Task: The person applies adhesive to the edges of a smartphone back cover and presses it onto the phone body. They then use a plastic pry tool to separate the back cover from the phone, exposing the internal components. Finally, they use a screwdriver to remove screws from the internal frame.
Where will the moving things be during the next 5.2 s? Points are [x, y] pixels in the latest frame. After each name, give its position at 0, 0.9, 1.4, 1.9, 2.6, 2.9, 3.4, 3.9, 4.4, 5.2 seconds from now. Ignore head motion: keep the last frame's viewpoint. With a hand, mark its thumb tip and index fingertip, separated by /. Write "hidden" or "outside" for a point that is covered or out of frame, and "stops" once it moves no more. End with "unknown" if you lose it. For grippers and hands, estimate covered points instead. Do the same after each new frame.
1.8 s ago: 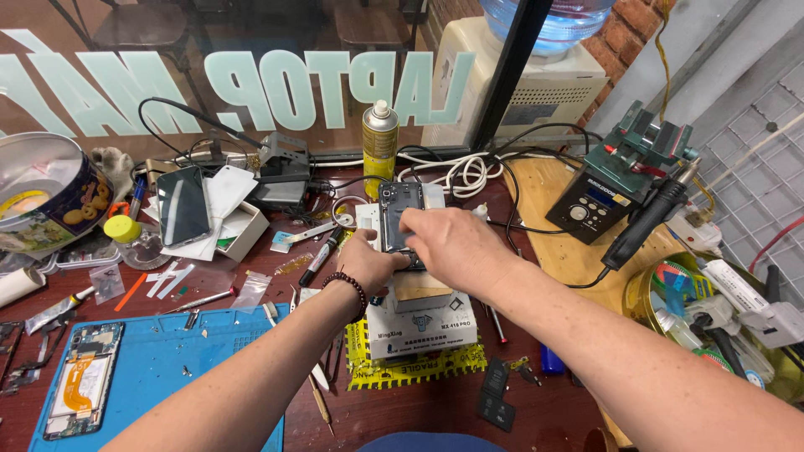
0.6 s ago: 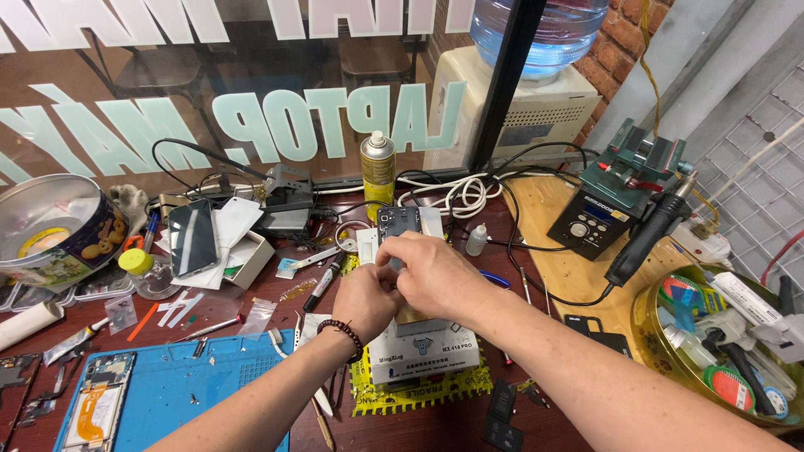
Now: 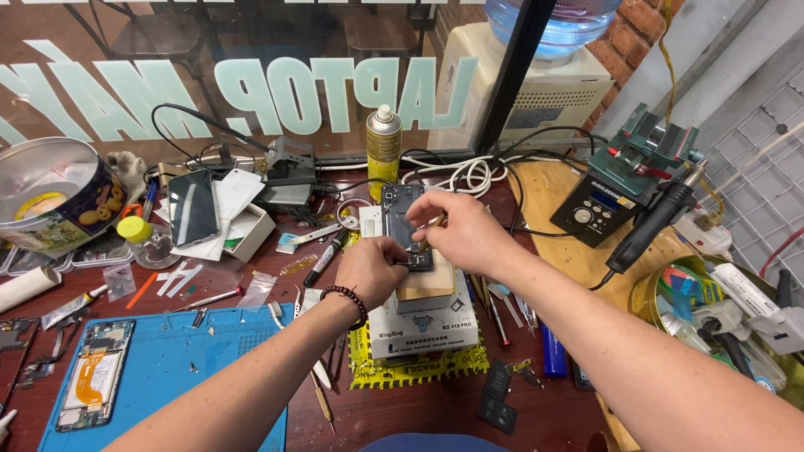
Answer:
brass precision screwdriver: [433, 225] [435, 234] [435, 234] [436, 231] [469, 206] [489, 205] [483, 228] [477, 245] [435, 236] [422, 239]
left hand: [403, 269]/[404, 258] [403, 271]/[404, 261] [404, 271]/[404, 261] [408, 268]/[404, 262] [432, 209]/[436, 225] [453, 198]/[456, 219] [394, 232]/[395, 244] [372, 263]/[369, 262] [397, 270]/[381, 251] [398, 271]/[384, 253]
right hand: [430, 231]/[413, 221] [433, 234]/[419, 221] [434, 235]/[420, 221] [431, 227]/[418, 214] [439, 210]/[432, 207] [468, 205]/[462, 207] [453, 260]/[449, 252] [480, 222]/[468, 225] [433, 224]/[431, 216] [421, 231]/[412, 224]

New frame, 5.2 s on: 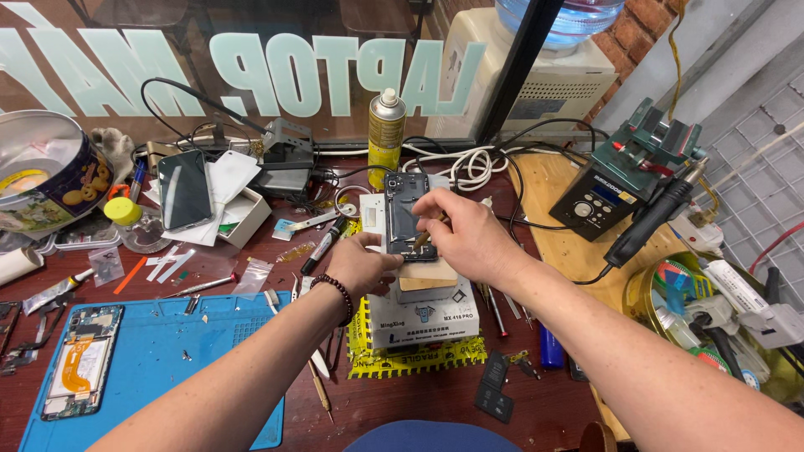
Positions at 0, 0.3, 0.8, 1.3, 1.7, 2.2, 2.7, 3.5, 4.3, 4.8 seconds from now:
brass precision screwdriver: [430, 230] [426, 228] hidden hidden hidden [429, 223] [428, 225] [444, 215] hidden hidden
left hand: [401, 261]/[386, 243] [401, 261]/[385, 241] [404, 259]/[388, 241] [400, 259]/[368, 227] [398, 264]/[396, 251] [402, 264]/[400, 252] [400, 263]/[399, 252] [417, 218]/[420, 235] [387, 224]/[386, 229] [371, 242]/[373, 247]
right hand: [429, 222]/[420, 214] [424, 224]/[414, 215] [405, 244]/[396, 227] [412, 233]/[386, 225] [411, 227]/[397, 222] [424, 220]/[408, 214] [424, 223]/[409, 215] [436, 209]/[430, 197] [470, 249]/[468, 248] [452, 252]/[449, 249]

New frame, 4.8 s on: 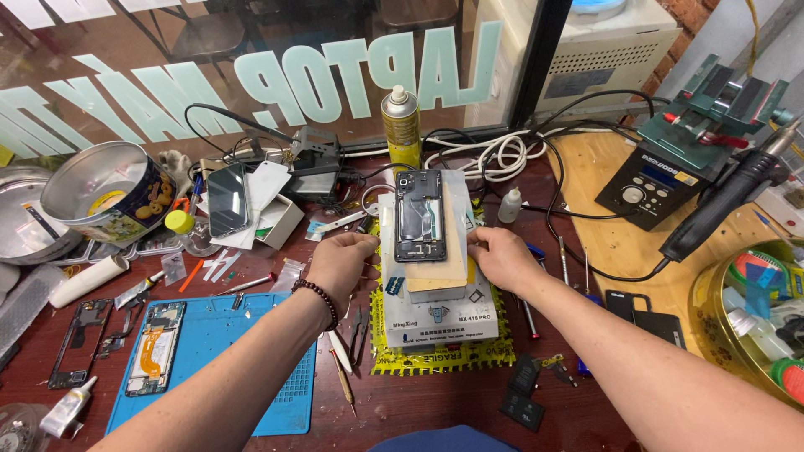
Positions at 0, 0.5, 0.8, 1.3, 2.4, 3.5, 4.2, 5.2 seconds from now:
brass precision screwdriver: hidden [499, 230] [431, 219] [403, 227] [408, 225] hidden hidden [396, 218]
left hand: [376, 242]/[379, 246] [386, 258]/[385, 247] [394, 259]/[394, 250] [401, 256]/[398, 253] [400, 256]/[399, 252] [398, 256]/[398, 254] [394, 253]/[400, 251] [399, 262]/[393, 248]
right hand: [469, 248]/[467, 244] [498, 182]/[490, 199] [428, 211]/[428, 200] [399, 220]/[399, 209] [404, 224]/[401, 213] [373, 229]/[379, 221] [365, 232]/[348, 232] [400, 217]/[377, 211]

